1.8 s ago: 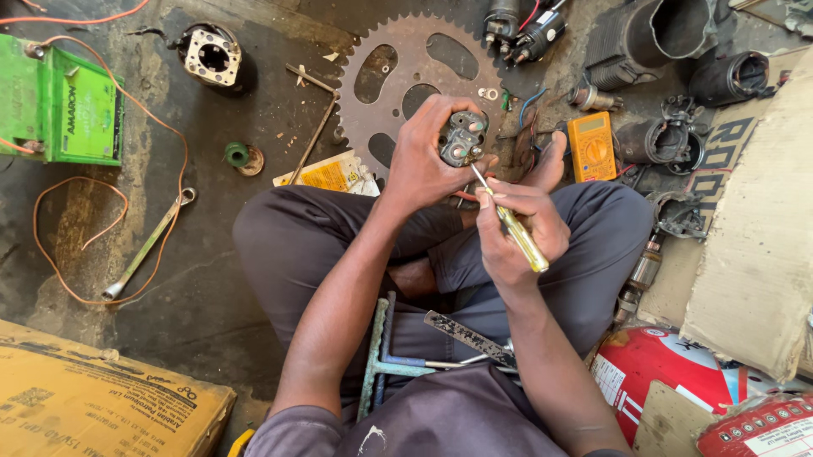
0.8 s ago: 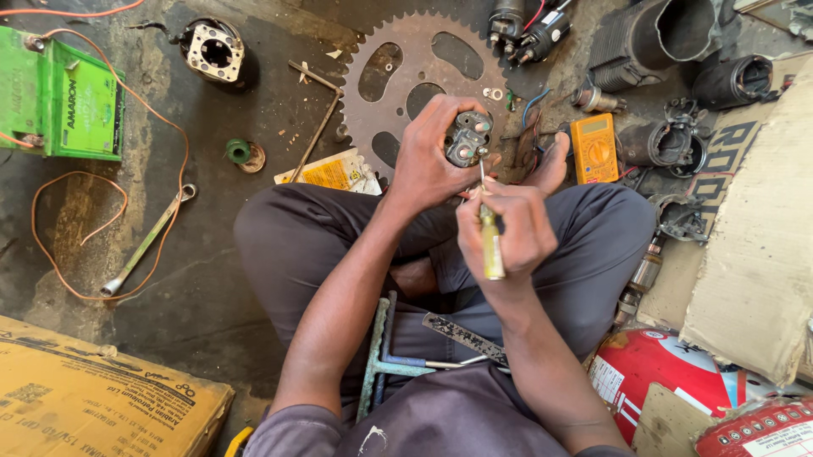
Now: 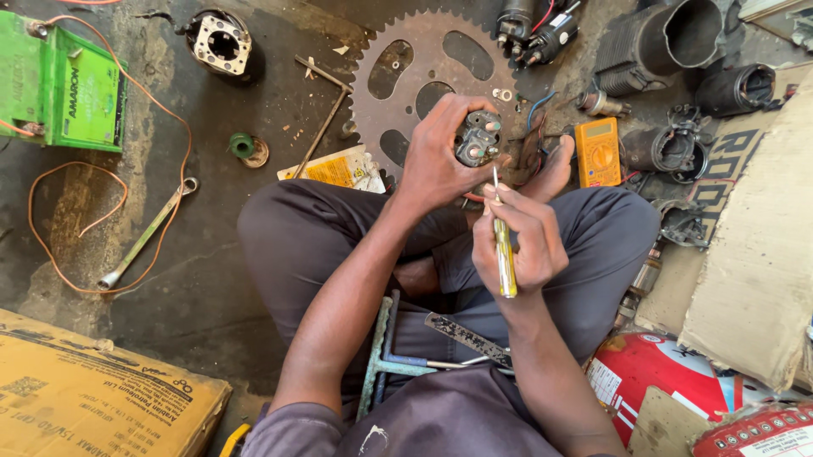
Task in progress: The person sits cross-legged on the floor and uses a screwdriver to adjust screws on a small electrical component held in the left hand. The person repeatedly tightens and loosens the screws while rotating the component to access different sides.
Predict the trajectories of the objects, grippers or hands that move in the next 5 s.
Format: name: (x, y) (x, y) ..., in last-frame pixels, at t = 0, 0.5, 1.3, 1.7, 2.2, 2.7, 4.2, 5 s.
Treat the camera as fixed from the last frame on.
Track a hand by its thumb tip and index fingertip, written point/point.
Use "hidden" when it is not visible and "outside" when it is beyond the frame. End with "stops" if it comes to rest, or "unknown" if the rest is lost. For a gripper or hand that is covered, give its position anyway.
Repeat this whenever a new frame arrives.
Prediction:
yellow-handled screwdriver: (502, 241) (495, 240) (524, 235) (550, 226) (542, 217) (527, 228) (529, 226) (539, 227)
right hand: (493, 201)/(500, 198) (489, 197)/(494, 196) (503, 192)/(516, 197) (521, 194)/(534, 191) (507, 183)/(525, 184) (498, 190)/(515, 196) (499, 185)/(515, 192) (512, 189)/(523, 196)

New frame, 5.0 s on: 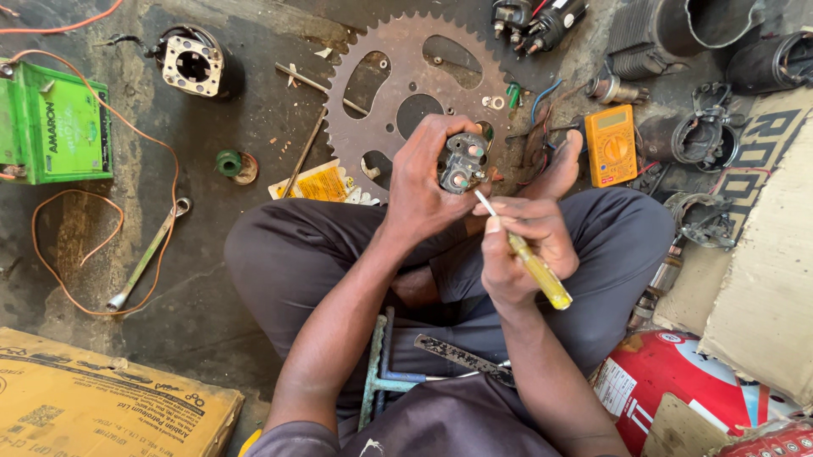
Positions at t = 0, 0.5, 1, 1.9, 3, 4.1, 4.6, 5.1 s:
yellow-handled screwdriver: (526, 256) (516, 255) (521, 252) (503, 262) (514, 254) (503, 258) stops
right hand: (496, 216)/(509, 222) (485, 210)/(501, 220) (485, 204)/(503, 211) (472, 210)/(491, 219) (484, 203)/(499, 214) (473, 201)/(491, 214) (469, 207)/(488, 219) (469, 208)/(488, 218)

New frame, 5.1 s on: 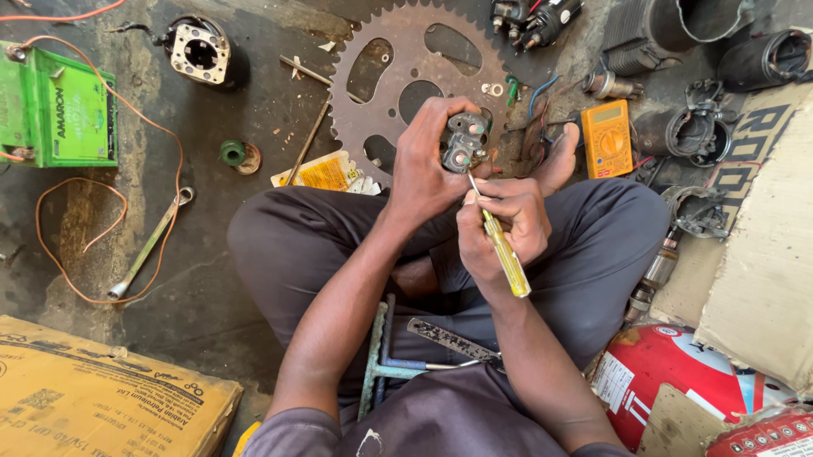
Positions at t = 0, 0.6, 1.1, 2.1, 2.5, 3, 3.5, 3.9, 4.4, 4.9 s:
yellow-handled screwdriver: (499, 242) (507, 244) (507, 239) (508, 239) (504, 237) (519, 223) (569, 213) (552, 198) (504, 194) (589, 196)
left hand: (488, 160)/(468, 109) (488, 160)/(469, 110) (490, 158)/(468, 109) (488, 156)/(468, 108) (492, 156)/(467, 108) (492, 157)/(468, 109) (495, 169)/(470, 110) (497, 169)/(473, 98) (490, 169)/(471, 97) (493, 178)/(461, 92)
right hand: (470, 193)/(488, 203) (478, 192)/(492, 203) (475, 194)/(492, 201) (476, 192)/(492, 203) (471, 190)/(490, 200) (477, 189)/(492, 193) (530, 177)/(546, 182) (517, 169)/(527, 140) (452, 178)/(489, 128) (646, 169)/(568, 183)

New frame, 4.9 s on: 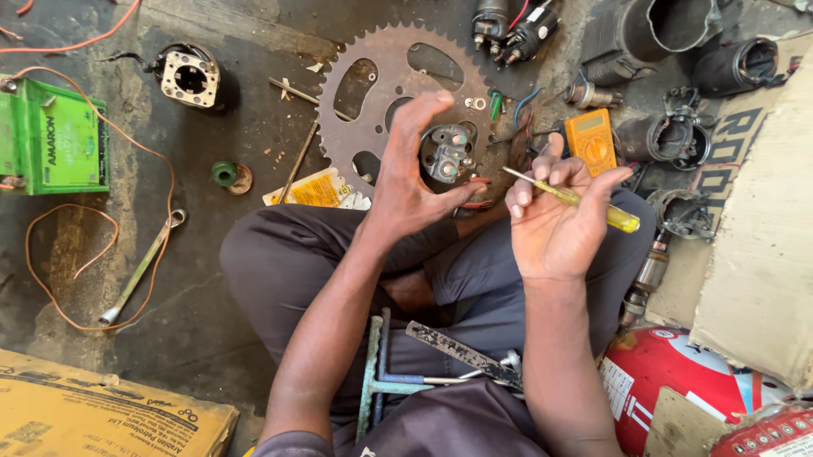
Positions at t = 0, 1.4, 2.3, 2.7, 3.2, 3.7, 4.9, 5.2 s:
black starter solenoid with copper terminals: (447, 154) (459, 155) (452, 161) (452, 158) (452, 155) (456, 153) (455, 168) (450, 166)
yellow-handled screwdriver: (578, 201) (559, 202) (519, 214) (468, 254) (466, 253) (494, 270) (557, 220) (517, 245)
left hand: (482, 187)/(446, 102) (476, 180)/(484, 121) (471, 195)/(477, 138) (476, 186)/(472, 133) (473, 182)/(470, 132) (476, 180)/(473, 128) (474, 191)/(473, 137) (480, 191)/(469, 139)
right hand: (632, 173)/(557, 189) (512, 179)/(540, 175) (484, 202)/(495, 193) (455, 224)/(458, 220) (451, 220)/(455, 219) (474, 241)/(482, 237) (519, 201)/(542, 194) (485, 221)/(501, 220)

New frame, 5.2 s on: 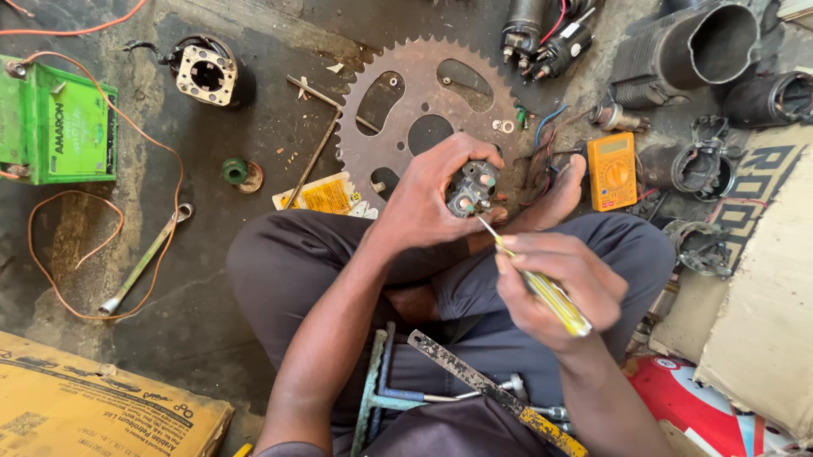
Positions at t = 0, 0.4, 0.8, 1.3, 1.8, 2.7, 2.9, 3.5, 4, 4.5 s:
yellow-handled screwdriver: (539, 282) (533, 267) (512, 247) (530, 174) (549, 216) (533, 273) (533, 277) (505, 263) (501, 270) (509, 272)
right hand: (506, 252)/(524, 255) (499, 239)/(518, 235) (484, 240)/(499, 228) (488, 188)/(513, 173) (503, 214)/(518, 207) (530, 266)/(530, 257) (523, 265)/(529, 259) (501, 263)/(504, 245) (491, 263)/(500, 253) (500, 263)/(505, 250)

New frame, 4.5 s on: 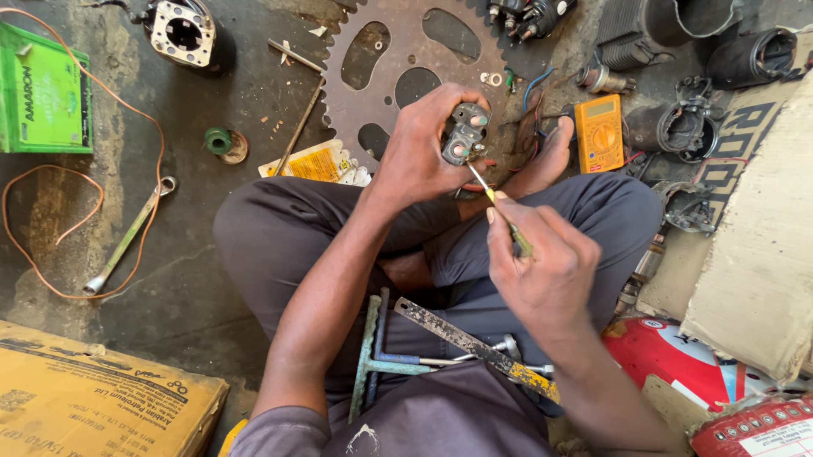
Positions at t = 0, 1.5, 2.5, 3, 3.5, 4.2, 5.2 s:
yellow-handled screwdriver: (506, 218) (496, 206) (491, 208) (489, 205) (487, 202) (498, 202) (502, 199)
left hand: (488, 162)/(479, 104) (484, 148)/(477, 98) stops
right hand: (497, 211)/(502, 196) (488, 209)/(491, 192) (485, 207)/(492, 199) (481, 205)/(489, 194) (479, 204)/(488, 195) (488, 205)/(500, 196) (494, 194)/(500, 184)

